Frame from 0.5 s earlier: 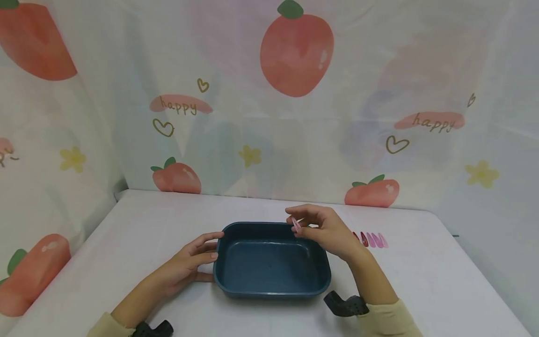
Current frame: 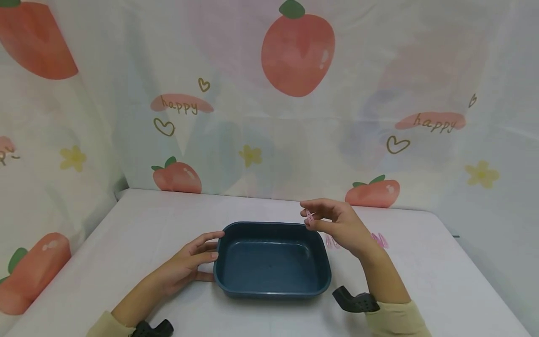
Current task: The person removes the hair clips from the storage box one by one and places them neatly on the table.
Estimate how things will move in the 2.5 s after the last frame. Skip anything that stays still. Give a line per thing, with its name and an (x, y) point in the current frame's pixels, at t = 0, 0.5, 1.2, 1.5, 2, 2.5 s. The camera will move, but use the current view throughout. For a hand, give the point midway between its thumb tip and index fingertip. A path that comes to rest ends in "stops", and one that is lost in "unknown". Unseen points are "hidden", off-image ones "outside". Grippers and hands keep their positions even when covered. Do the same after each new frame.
pink hair clip: (310, 217) (329, 210) (353, 207) (360, 207) (377, 214) (388, 229)
right hand: (313, 214) (333, 207) (357, 204) (364, 205) (384, 208) (394, 224)

